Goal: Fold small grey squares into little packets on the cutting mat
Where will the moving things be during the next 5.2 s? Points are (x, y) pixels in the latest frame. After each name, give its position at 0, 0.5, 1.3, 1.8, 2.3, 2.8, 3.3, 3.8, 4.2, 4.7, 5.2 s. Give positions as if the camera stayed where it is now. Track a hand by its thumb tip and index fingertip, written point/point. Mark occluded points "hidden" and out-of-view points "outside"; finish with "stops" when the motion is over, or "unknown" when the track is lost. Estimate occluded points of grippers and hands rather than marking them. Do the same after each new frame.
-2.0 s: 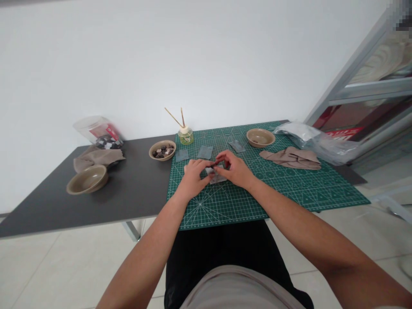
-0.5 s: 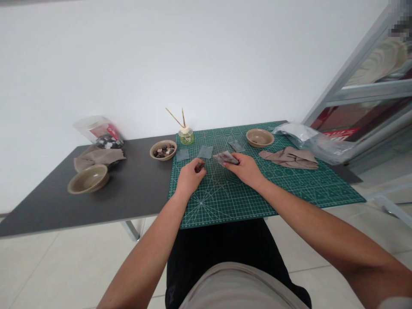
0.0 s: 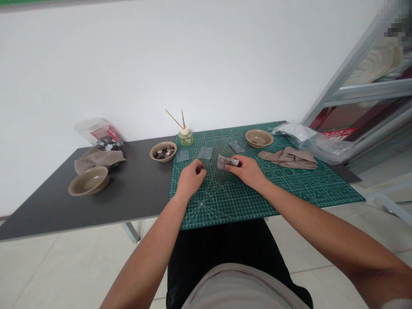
brownish-grey sandpaper square: (226, 162) (224, 160) (237, 120) (218, 150) (220, 151) (222, 151) stops
grey sandpaper square: (205, 153) (205, 153) (205, 153) (205, 153) (203, 153) (204, 150) (209, 167) (213, 167) (205, 167) stops
left hand: (203, 170)/(204, 169) (203, 171)/(204, 174) (203, 172)/(201, 180) (203, 172)/(202, 180) (201, 170)/(202, 173) (198, 167)/(202, 165) (203, 168)/(206, 168) (209, 170)/(205, 167) (205, 170)/(204, 168) stops
right hand: (226, 165)/(229, 167) (224, 164)/(227, 166) (232, 123)/(232, 112) (213, 158)/(219, 143) (200, 158)/(202, 150) (202, 160)/(205, 144) (208, 183)/(204, 160) (212, 168)/(204, 162) (212, 171)/(201, 162) stops

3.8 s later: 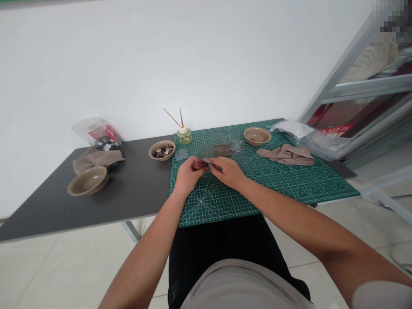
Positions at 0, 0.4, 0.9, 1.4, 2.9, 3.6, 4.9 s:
grey sandpaper square: (212, 165) (203, 165) (203, 165) stops

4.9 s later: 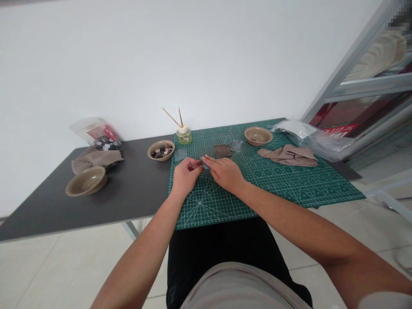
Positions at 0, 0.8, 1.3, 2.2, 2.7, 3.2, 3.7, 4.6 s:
left hand: (203, 167)/(200, 166) (204, 165)/(200, 160) (205, 167)/(200, 164) (201, 167)/(199, 166) (202, 166)/(199, 164) (202, 163)/(198, 157) (202, 167)/(201, 170) (203, 166)/(201, 167)

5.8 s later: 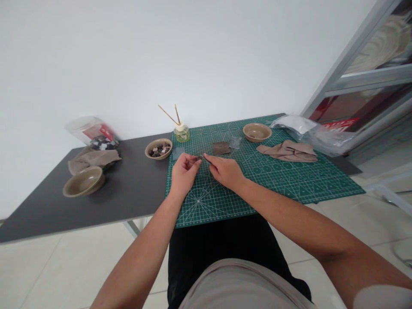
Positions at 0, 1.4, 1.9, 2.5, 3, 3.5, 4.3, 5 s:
left hand: (201, 161)/(196, 161) (207, 168)/(204, 166) stops
right hand: (211, 165)/(203, 155) (208, 164)/(206, 162) stops

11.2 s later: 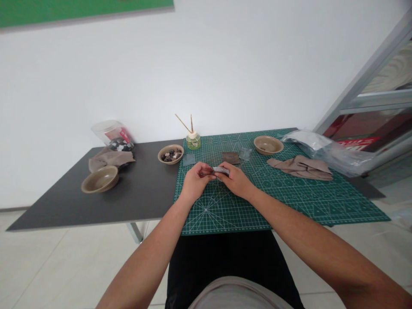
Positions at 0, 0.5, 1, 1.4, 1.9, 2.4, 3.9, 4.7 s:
grey sandpaper square: (221, 170) (220, 170) (221, 170) (221, 170) (220, 170) (220, 170) (220, 169) (230, 165)
small dark stone: (210, 173) (210, 172) (211, 172) (211, 172) (210, 172) (210, 172) (211, 171) (203, 167)
left hand: (215, 176)/(211, 171) (215, 177)/(211, 171) (215, 177)/(211, 171) (215, 177)/(211, 171) (215, 177)/(211, 171) (215, 176)/(211, 171) (215, 176)/(211, 170) (210, 167)/(210, 164)
right hand: (216, 173)/(217, 173) (217, 174)/(217, 173) (216, 174)/(218, 174) (216, 174)/(218, 173) (217, 173)/(217, 172) (217, 174)/(217, 172) (217, 173)/(217, 173) (226, 162)/(226, 158)

